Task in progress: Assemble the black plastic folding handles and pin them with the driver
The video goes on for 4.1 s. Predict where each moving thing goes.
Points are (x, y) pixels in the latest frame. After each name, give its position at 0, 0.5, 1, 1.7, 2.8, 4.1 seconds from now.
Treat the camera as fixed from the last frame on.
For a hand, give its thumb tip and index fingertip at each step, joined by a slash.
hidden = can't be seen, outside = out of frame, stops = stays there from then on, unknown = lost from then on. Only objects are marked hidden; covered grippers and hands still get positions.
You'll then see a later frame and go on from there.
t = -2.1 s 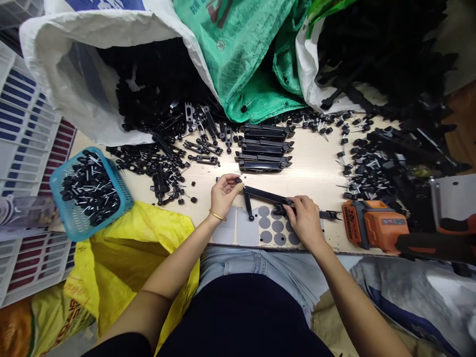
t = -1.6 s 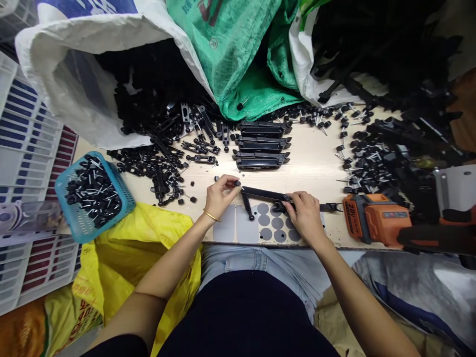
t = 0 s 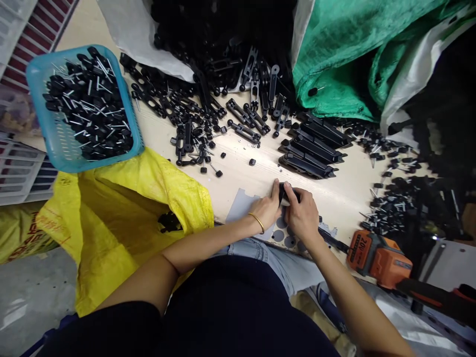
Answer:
black plastic folding handle: (294, 196) (296, 199) (303, 220) (303, 208) (304, 232) (317, 220)
left hand: (276, 207)/(274, 179) (275, 205)/(270, 178) (296, 227)/(318, 208) (305, 222)/(309, 202) (329, 237)/(311, 251) (316, 283)/(328, 221)
right hand: (292, 204)/(284, 182) (291, 220)/(290, 202) (332, 251)/(344, 238) (317, 225)/(318, 204) (356, 226)/(330, 226) (376, 219)/(346, 221)

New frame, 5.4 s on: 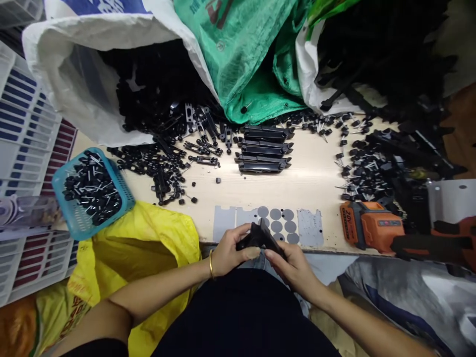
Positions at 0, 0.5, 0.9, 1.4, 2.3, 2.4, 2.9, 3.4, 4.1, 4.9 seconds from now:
black plastic folding handle: (258, 238) (255, 247) (255, 261) (269, 206) (265, 180) stops
short black plastic link: hidden hidden hidden hidden hidden hidden hidden hidden (219, 186) (244, 209)
black plastic channel piece: hidden hidden hidden hidden hidden hidden hidden hidden (306, 188) (280, 217)
left hand: (261, 249)/(262, 237) (256, 257)/(258, 251) (255, 279)/(262, 246) (277, 217)/(273, 189) (204, 148)/(204, 136) (194, 134)/(184, 117) (207, 124)/(197, 106) (208, 116)/(203, 99) (216, 187)/(218, 178) (242, 212)/(243, 205)
right hand: (264, 249)/(273, 262) (260, 259)/(268, 272) (264, 275)/(269, 280) (306, 204)/(292, 186) (334, 119)/(337, 118) (335, 125)/(341, 121) (260, 82)/(261, 75) unknown

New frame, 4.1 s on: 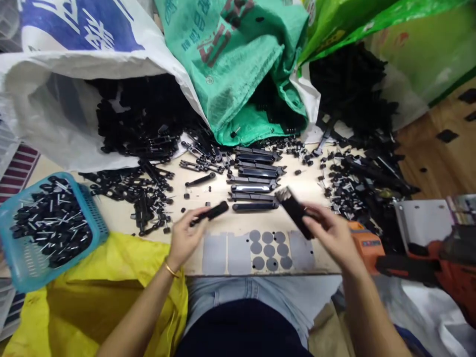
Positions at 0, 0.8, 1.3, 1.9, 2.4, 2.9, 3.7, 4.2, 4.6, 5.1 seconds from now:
short black plastic link: (210, 213) (236, 234) (243, 236) (249, 231) (251, 230) (253, 228) (255, 231) (255, 232) (253, 229) (258, 261)
black plastic channel piece: (296, 213) (273, 241) (262, 239) (264, 237) (265, 237) (267, 238) (266, 240) (274, 250) stops
black plastic forked arm: hidden hidden hidden hidden hidden hidden hidden hidden (303, 227) (313, 232)
left hand: (207, 214)/(208, 204) (234, 238)/(235, 230) (250, 241)/(245, 228) (254, 234)/(254, 225) (254, 232)/(254, 223) (260, 231)/(263, 223) (258, 231)/(262, 226) (256, 231)/(261, 224) (255, 231)/(257, 222) (268, 250)/(272, 244)
right hand: (300, 211)/(297, 197) (273, 249)/(275, 236) (263, 242)/(264, 234) (262, 240)/(259, 224) (263, 240)/(260, 223) (264, 241)/(260, 221) (263, 244)/(261, 224) unknown

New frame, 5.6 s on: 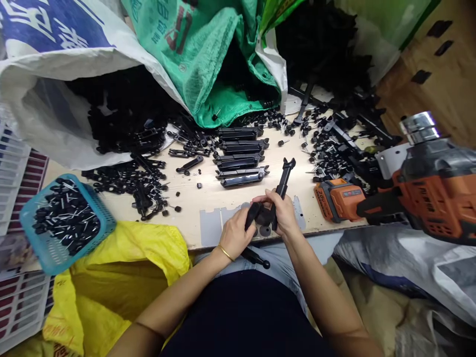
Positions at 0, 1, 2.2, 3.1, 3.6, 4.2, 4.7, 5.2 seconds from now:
short black plastic link: (257, 259) (273, 272) (257, 264) hidden hidden (221, 198) (219, 211) (219, 211)
black plastic channel piece: (251, 218) (263, 230) (259, 225) (241, 209) (241, 210) (239, 197) stops
black plastic forked arm: (282, 188) (285, 194) (282, 194) (277, 197) (277, 196) (277, 197) (268, 200) (276, 197)
metal pin with black cap: hidden hidden hidden (277, 139) (277, 139) (278, 138) (276, 184) (255, 194)
left hand: (252, 221)/(256, 209) (269, 235)/(267, 224) (256, 231)/(261, 217) (252, 213)/(252, 199) (250, 219)/(253, 198) (244, 206)/(248, 194) (183, 174)/(189, 168) (208, 189)/(205, 185)
right hand: (266, 190)/(270, 198) (269, 198)/(272, 207) (266, 194)/(269, 204) (253, 213)/(251, 202) (254, 213)/(250, 200) (282, 140)/(278, 136) (284, 185)/(288, 182) (259, 196)/(259, 194)

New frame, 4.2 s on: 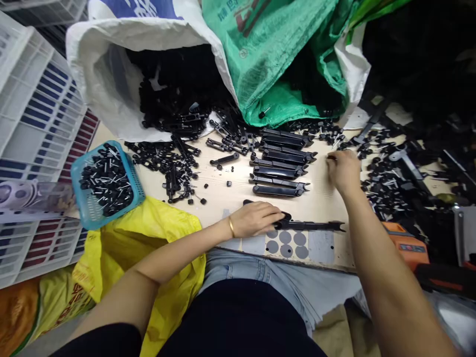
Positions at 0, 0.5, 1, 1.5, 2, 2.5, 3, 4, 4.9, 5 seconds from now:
short black plastic link: (248, 205) (243, 218) (243, 218) (244, 219) (243, 219) (243, 221) (243, 215) (251, 242) (273, 289) (275, 287)
black plastic channel piece: (268, 211) (266, 210) (266, 212) (265, 211) (265, 211) (265, 210) (260, 208) (270, 217) (272, 246) (275, 248)
black plastic forked arm: (312, 225) (301, 226) (312, 226) (312, 227) (311, 227) (311, 228) (309, 225) (319, 218) (320, 218) (333, 222)
metal pin with black cap: (330, 159) (322, 216) (295, 220) (289, 218) (290, 220) hidden hidden hidden hidden hidden
metal pin with black cap: hidden hidden (236, 192) (242, 199) (242, 201) hidden hidden hidden hidden hidden
left hand: (273, 224)/(281, 213) (215, 170)/(222, 166) (240, 196)/(237, 190) (245, 202)/(245, 200) (248, 204)/(245, 202) (243, 211)/(249, 193) (245, 222)/(240, 198) (273, 226)/(273, 218) (278, 256)/(276, 247) (289, 261)/(282, 249)
right hand: (331, 161)/(327, 155) (327, 217)/(330, 213) (293, 219)/(293, 216) (287, 218)/(288, 217) (289, 219)/(290, 218) (261, 219)/(250, 203) (256, 213)/(242, 201) (311, 232)/(301, 227) (307, 221)/(292, 233) (314, 221)/(299, 233)

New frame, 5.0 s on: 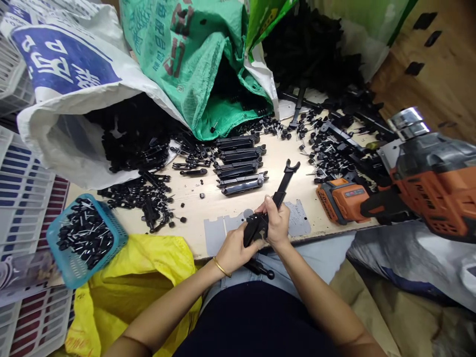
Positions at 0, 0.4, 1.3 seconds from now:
short black plastic link: (260, 268) (260, 269) (259, 250)
black plastic channel piece: (251, 233) (249, 235) (258, 209)
black plastic forked arm: (281, 191) (280, 185) (294, 179)
left hand: (262, 239)/(257, 233) (245, 210)/(262, 228) (266, 243)/(253, 199)
right hand: (264, 196)/(260, 211) (266, 193)/(259, 208) (276, 179)/(268, 192)

